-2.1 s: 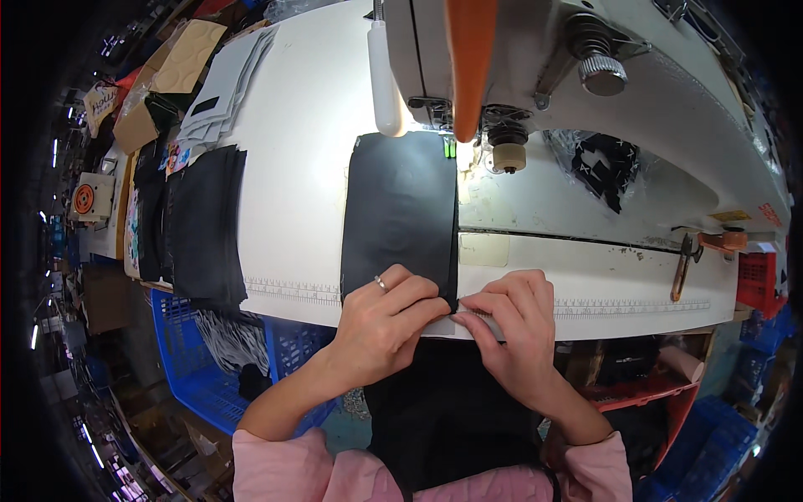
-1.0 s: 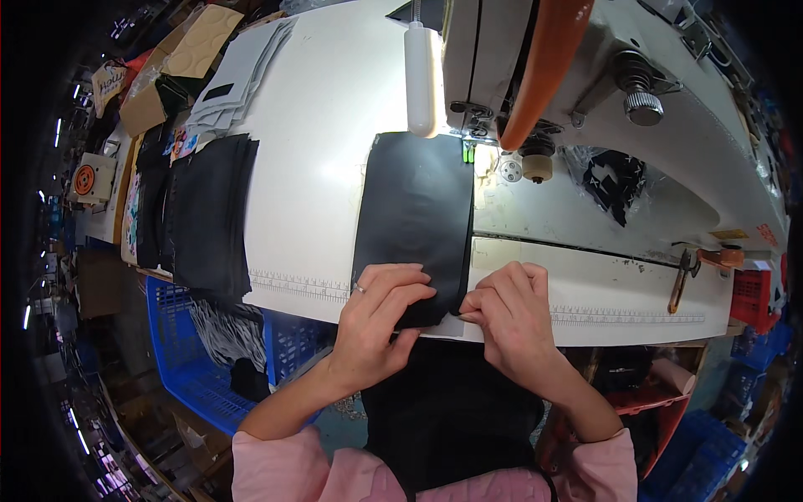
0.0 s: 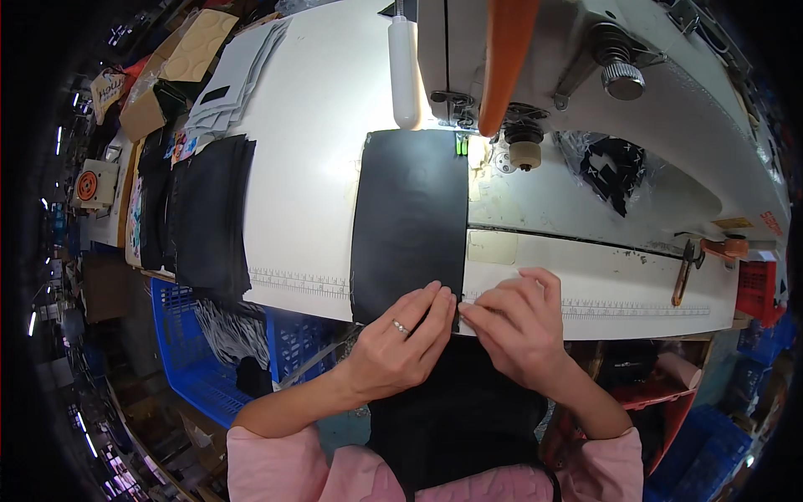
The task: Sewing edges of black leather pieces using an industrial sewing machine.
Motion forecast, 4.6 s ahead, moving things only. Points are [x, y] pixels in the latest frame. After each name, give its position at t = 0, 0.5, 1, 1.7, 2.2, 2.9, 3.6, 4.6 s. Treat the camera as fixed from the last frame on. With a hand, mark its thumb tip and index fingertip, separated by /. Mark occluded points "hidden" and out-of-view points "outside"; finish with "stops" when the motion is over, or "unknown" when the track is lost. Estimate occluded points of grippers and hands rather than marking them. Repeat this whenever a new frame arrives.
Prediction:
black leather panel with gray backing: [410, 223] [411, 224] [412, 223] [416, 206] [414, 155] [404, 140] [388, 104] [391, 88]
left hand: [433, 316]/[451, 301] [437, 325]/[450, 308] [442, 325]/[447, 312] [447, 253]/[446, 201] [447, 193]/[436, 162] [435, 217]/[449, 200] [423, 181]/[445, 165] [429, 164]/[450, 151]
right hand: [474, 319]/[469, 309] [474, 325]/[464, 309] [471, 334]/[459, 313] [464, 313]/[457, 293] [472, 252]/[462, 233] [484, 230]/[465, 203] [475, 222]/[467, 181] unknown

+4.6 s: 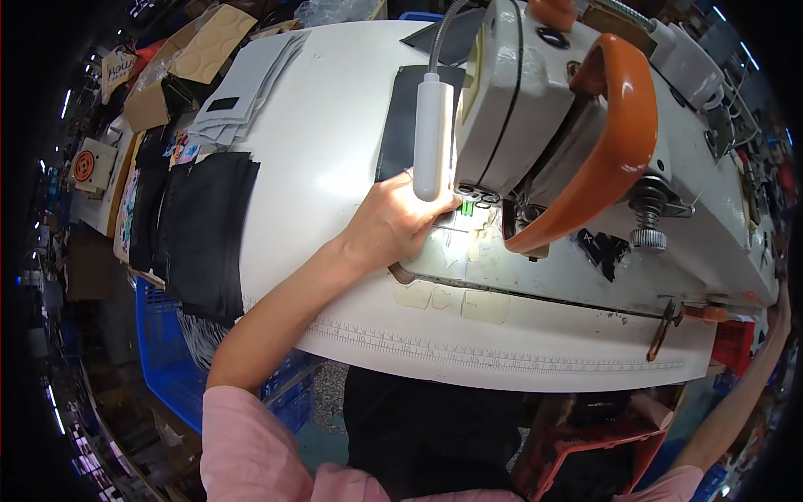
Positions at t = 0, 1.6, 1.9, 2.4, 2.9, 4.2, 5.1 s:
black leather panel with gray backing: [404, 131] [378, 237] [378, 232] [379, 232] [373, 230] [368, 235] [362, 229]
left hand: [432, 212]/[454, 202] [421, 280]/[419, 252] [420, 278]/[418, 262] [433, 259]/[417, 263] [404, 233]/[386, 240] [444, 266]/[457, 268] [450, 250]/[457, 247]

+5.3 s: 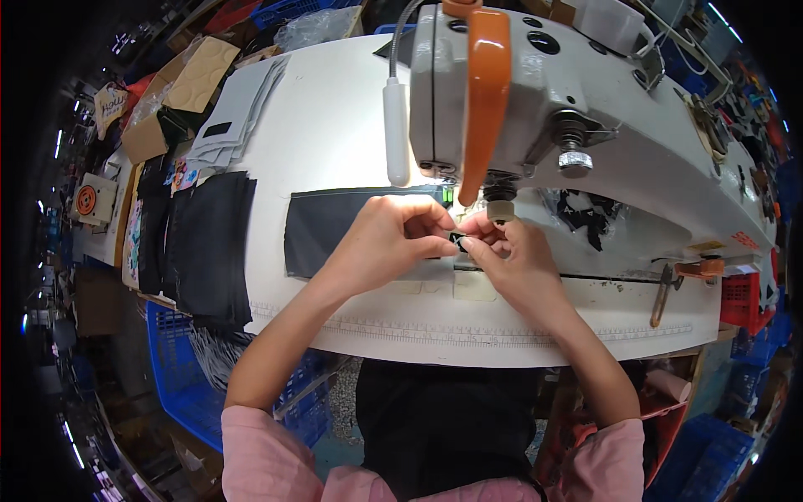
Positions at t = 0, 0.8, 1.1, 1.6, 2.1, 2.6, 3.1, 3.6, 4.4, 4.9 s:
black leather panel with gray backing: [351, 228] [353, 232] [352, 232] [368, 229] [367, 230] [368, 234] [366, 224] [360, 173] [412, 281] [407, 278]
left hand: [442, 250]/[443, 242] [430, 231]/[428, 238] [430, 229]/[427, 238] [411, 245]/[420, 222] [424, 264]/[439, 238] [425, 279]/[439, 251] [418, 278]/[436, 262] [415, 221]/[435, 208] [426, 258]/[438, 232] [428, 266]/[439, 238]
right hand: [469, 246]/[464, 236] [462, 277]/[451, 263] [462, 278]/[452, 260] [459, 279]/[452, 264] [460, 280]/[461, 271] [475, 281]/[465, 267] [461, 288]/[446, 270] [460, 252]/[458, 225] [474, 284]/[472, 255] [462, 318]/[452, 298]

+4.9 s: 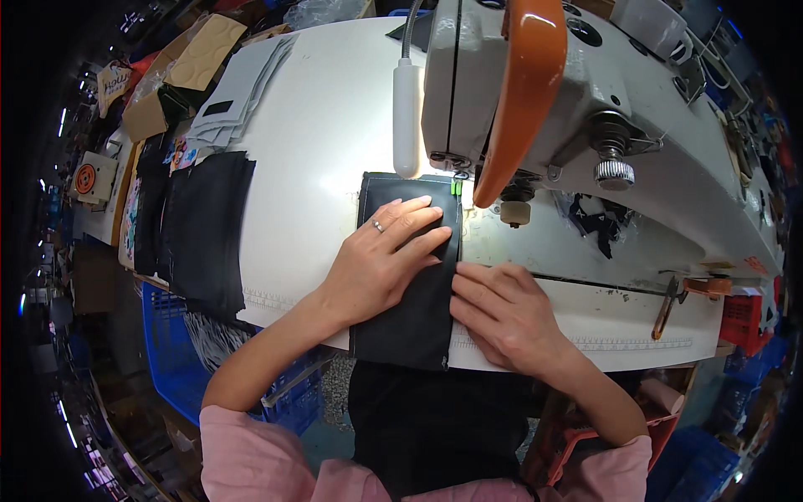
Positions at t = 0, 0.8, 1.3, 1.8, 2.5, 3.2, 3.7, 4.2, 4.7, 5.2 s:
black leather panel with gray backing: [408, 272] [406, 262] [410, 226] [410, 227] [404, 223] [397, 180] [390, 123] [408, 104] [420, 45] [420, 45]
left hand: [431, 261]/[444, 232] [438, 260]/[446, 223] [441, 249]/[436, 212] [424, 314]/[430, 294] [428, 309]/[437, 290] [427, 255]/[443, 234] [411, 209]/[429, 186] [434, 185]/[444, 167] [225, 116]/[229, 100] [239, 117]/[235, 103]
right hand: [463, 317]/[454, 296] [457, 316]/[450, 294] [476, 292]/[468, 265] [466, 339]/[453, 314] [461, 342]/[445, 322] [465, 269]/[454, 242] [463, 252]/[458, 222] [442, 263]/[434, 239] [310, 158]/[300, 144] [253, 106]/[245, 91]

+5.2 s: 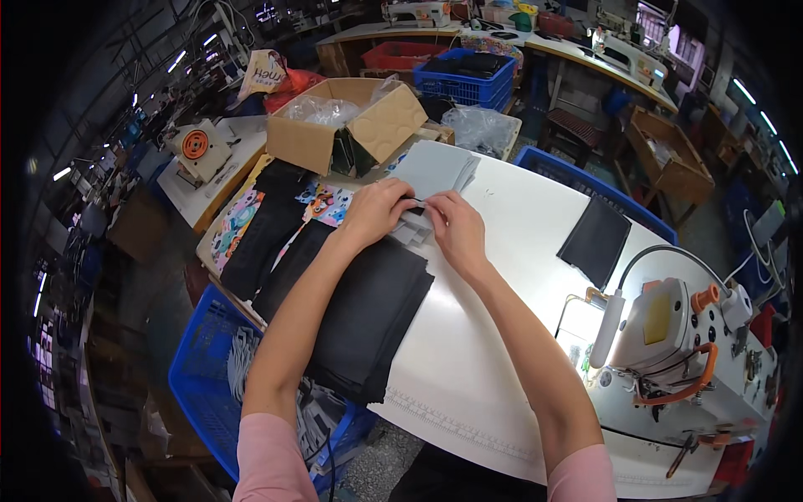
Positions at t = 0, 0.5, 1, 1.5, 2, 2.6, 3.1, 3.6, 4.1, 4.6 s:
gray fabric panel with black patch: [427, 178] [478, 293] [521, 420] [528, 416] [524, 417] [524, 417] [524, 417] [524, 417] [507, 426] [506, 428]
black fabric strip: hidden hidden hidden hidden hidden outside [532, 475] [534, 429] stops
left hand: [408, 212]/[408, 196] [411, 204]/[407, 178] [512, 431]/[537, 386] [529, 421]/[542, 385] [533, 438]/[546, 412] outside [537, 432]/[552, 450] [540, 391]/[538, 395] [545, 375]/[539, 378] [546, 371]/[538, 375]
right hand: [432, 213]/[430, 195] [500, 345]/[494, 338] outside outside outside outside [569, 481]/[589, 466] [525, 467]/[529, 447] [524, 467]/[522, 452] [532, 471]/[533, 453]

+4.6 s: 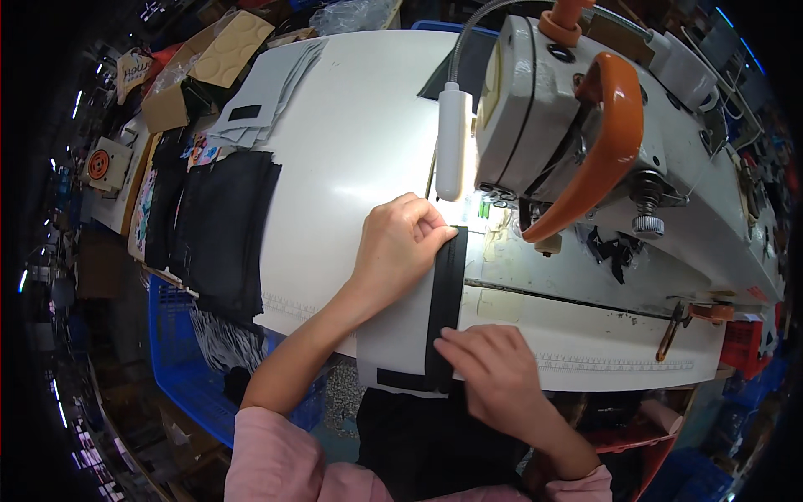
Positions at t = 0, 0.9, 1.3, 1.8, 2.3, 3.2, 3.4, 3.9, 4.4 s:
black leather panel: [228, 232] [238, 229] [352, 289] [405, 303] [407, 306] [425, 292] [426, 291] [427, 289] [427, 281]
left hand: [443, 233]/[434, 240] [216, 181]/[206, 185] [312, 232]/[301, 230] [381, 249]/[365, 256] [404, 236]/[396, 239] [454, 208]/[453, 211] [451, 210]/[454, 207] [465, 268]/[468, 236] [475, 264]/[479, 231]
right hand: [458, 366]/[449, 342] [449, 344]/[449, 306] [443, 345]/[448, 310] [451, 347]/[454, 318] [452, 348]/[457, 330] [474, 319]/[478, 305] [474, 314]/[478, 300] [672, 323]/[692, 312] [625, 325]/[635, 316]

